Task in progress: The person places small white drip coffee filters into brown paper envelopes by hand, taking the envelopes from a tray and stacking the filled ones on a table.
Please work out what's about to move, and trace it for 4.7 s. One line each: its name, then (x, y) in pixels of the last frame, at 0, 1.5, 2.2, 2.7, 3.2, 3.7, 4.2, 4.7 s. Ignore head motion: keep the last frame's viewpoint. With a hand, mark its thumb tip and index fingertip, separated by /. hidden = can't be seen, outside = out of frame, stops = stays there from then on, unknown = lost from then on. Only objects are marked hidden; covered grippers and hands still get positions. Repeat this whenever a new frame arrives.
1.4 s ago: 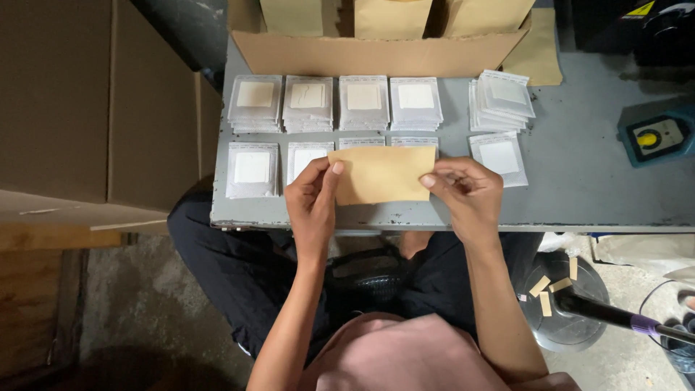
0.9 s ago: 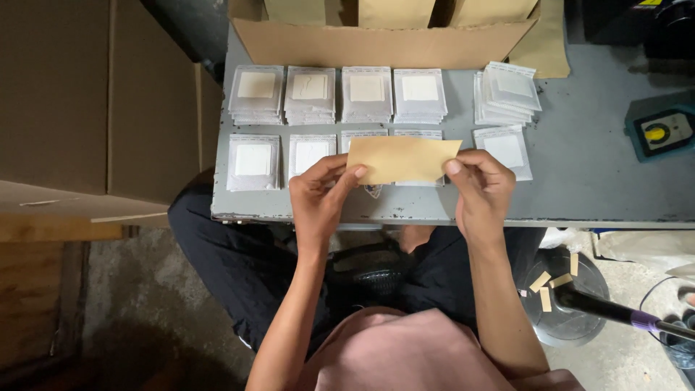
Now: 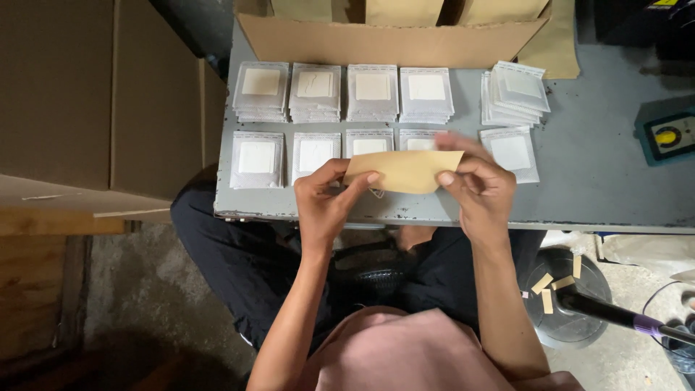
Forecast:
brown paper envelope: (403, 172) (400, 174) (424, 141) (367, 171) (371, 161) (375, 161) (366, 158) (364, 159)
white drip coffee filter: (509, 154) (509, 154) (509, 154) (509, 154) (510, 154) (516, 153) (489, 182) (446, 182)
left hand: (377, 177)/(368, 168) (351, 163)/(358, 162) (372, 168)/(332, 120) (387, 201)/(323, 127) (385, 182)/(331, 117) (391, 182)/(336, 118) (355, 157)/(340, 128) (360, 157)/(337, 134)
right hand: (432, 170)/(438, 177) (448, 163)/(444, 179) (477, 168)/(465, 170) (390, 222)/(393, 197) (508, 170)/(544, 150) (498, 173)/(547, 160) (488, 190)/(512, 184) (439, 183)/(454, 182)

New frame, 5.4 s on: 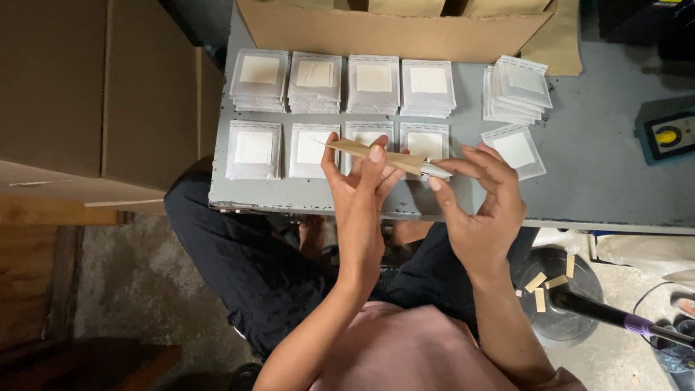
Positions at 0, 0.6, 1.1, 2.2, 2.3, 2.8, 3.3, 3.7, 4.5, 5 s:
brown paper envelope: (379, 156) (383, 159) (445, 149) (368, 73) (352, 37) outside outside outside outside outside
left hand: (378, 152)/(338, 129) (370, 152)/(340, 136) (370, 167)/(367, 121) (331, 59)/(324, 52) outside outside outside outside outside (271, 6)/(278, 15)
right hand: (431, 179)/(467, 155) (420, 190)/(460, 144) (466, 141)/(472, 117) (408, 44)/(421, 12) outside outside outside outside outside outside

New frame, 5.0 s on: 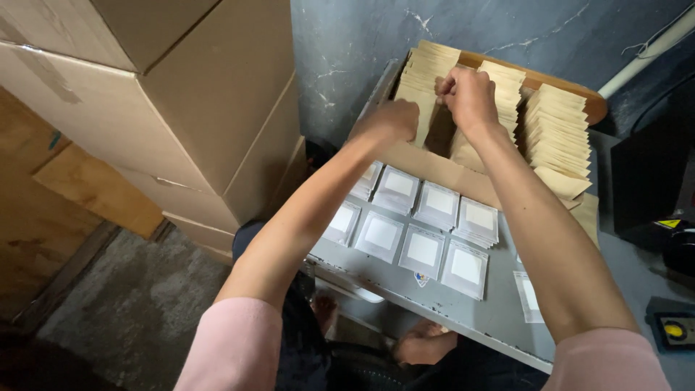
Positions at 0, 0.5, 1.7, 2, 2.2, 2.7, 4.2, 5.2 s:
brown paper envelope: (416, 111) (416, 111) (434, 122) stops
brown paper envelope: (585, 218) (585, 218) (585, 218) (585, 218) (585, 218) (632, 197) (465, 248) (462, 253)
left hand: (398, 135)/(400, 141) (399, 131)/(397, 139) (429, 128)/(457, 109) (443, 189)/(456, 191) (445, 217)/(459, 209) (444, 227)/(456, 221) (438, 241)/(424, 197) (444, 245)/(442, 230)
right hand: (452, 99)/(443, 98) (449, 98)/(440, 96) (651, 160)/(664, 156) (616, 227)/(628, 227) (586, 234)/(601, 242) (656, 236)/(652, 235) (494, 271)/(528, 248) (487, 271)/(505, 269)

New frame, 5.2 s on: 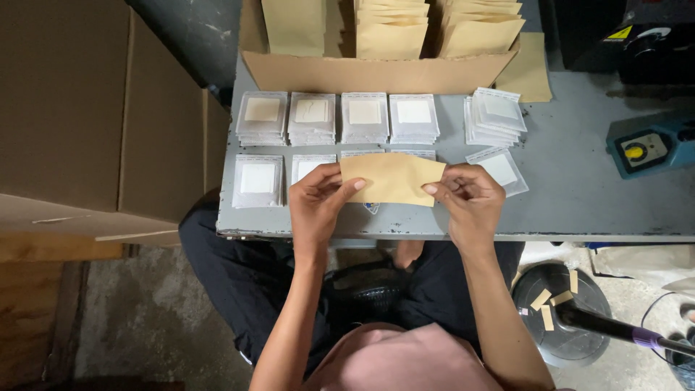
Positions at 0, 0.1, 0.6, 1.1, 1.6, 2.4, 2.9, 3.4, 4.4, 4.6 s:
brown paper envelope: (392, 178) (391, 179) (391, 176) (398, 180) (395, 186) (414, 171) (406, 165) (409, 169) (371, 172) (366, 172)
left hand: (365, 182)/(358, 164) (364, 183)/(356, 168) (359, 183)/(351, 172) (365, 187)/(358, 176) (362, 182)/(360, 177) (374, 187)/(364, 172) (360, 181)/(354, 165) (360, 181)/(356, 166) (391, 180)/(315, 138) (385, 180)/(314, 142)
right hand: (427, 185)/(445, 176) (428, 183)/(439, 175) (422, 183)/(431, 176) (433, 178)/(434, 191) (434, 177)/(432, 190) (462, 168)/(448, 177) (455, 173)/(440, 171) (456, 174)/(444, 171) (419, 209)/(412, 198) (478, 177)/(484, 170)

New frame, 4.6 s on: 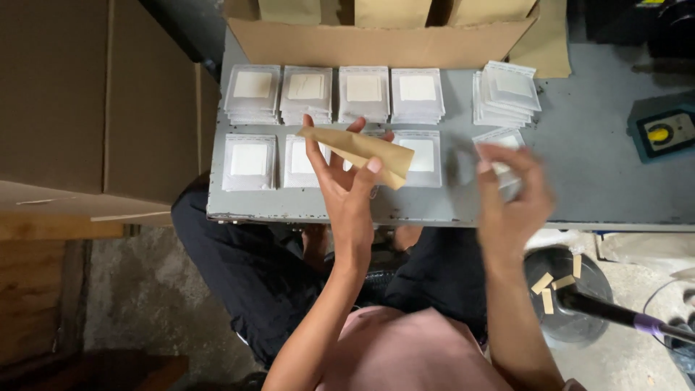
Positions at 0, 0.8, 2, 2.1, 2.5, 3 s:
brown paper envelope: (362, 152) (360, 147) (355, 153) (354, 153) (372, 159) (399, 155)
white drip coffee filter: (502, 153) (487, 157) (416, 164) (415, 170) hidden hidden
left hand: (381, 161)/(306, 118) (352, 147)/(325, 116) (358, 154)/(317, 130) (358, 149)/(310, 141) (383, 155)/(323, 140) (358, 160)/(358, 147)
right hand: (486, 159)/(493, 151) (486, 170)/(518, 163) (413, 179)/(436, 165) (417, 177)/(441, 159) (416, 171)/(432, 137) (427, 164)/(441, 149)

